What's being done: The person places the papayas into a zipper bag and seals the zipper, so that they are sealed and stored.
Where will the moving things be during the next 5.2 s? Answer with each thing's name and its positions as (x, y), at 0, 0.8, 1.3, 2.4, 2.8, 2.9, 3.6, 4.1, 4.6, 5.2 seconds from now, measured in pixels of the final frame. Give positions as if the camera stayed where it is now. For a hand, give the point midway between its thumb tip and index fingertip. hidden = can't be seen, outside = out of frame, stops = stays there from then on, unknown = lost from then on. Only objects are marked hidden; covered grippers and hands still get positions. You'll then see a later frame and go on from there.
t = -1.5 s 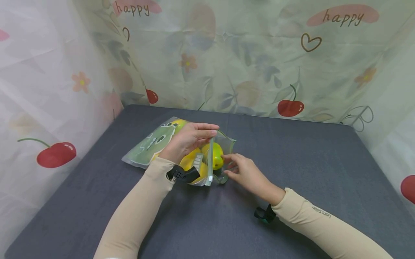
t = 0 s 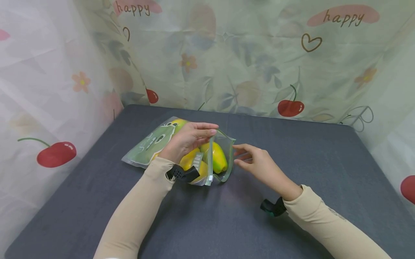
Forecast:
yellow-green papaya: (216, 157) (216, 157) (216, 157) (216, 157) (216, 157) (216, 157) (216, 157) (216, 157) (216, 157) (207, 148)
left hand: (217, 129) (217, 130) (216, 130) (207, 138) (208, 181) (209, 192) (212, 181) (213, 180) (213, 180) (212, 185)
right hand: (233, 154) (222, 172) (211, 187) (215, 179) (216, 179) (217, 179) (217, 180) (216, 177) (214, 170) (219, 161)

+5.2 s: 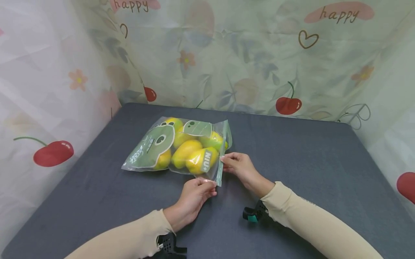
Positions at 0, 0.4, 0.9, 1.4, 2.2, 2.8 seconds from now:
clear zipper bag with green frog print: (182, 147) (181, 147) (190, 147) (196, 148) stops
yellow-green papaya: (213, 142) (213, 140) (221, 139) (228, 141) (229, 145) (229, 145)
left hand: (216, 182) (216, 182) (220, 186) (223, 189) (227, 204) unknown
right hand: (221, 158) (224, 152) (235, 140) (245, 132) (247, 130) unknown

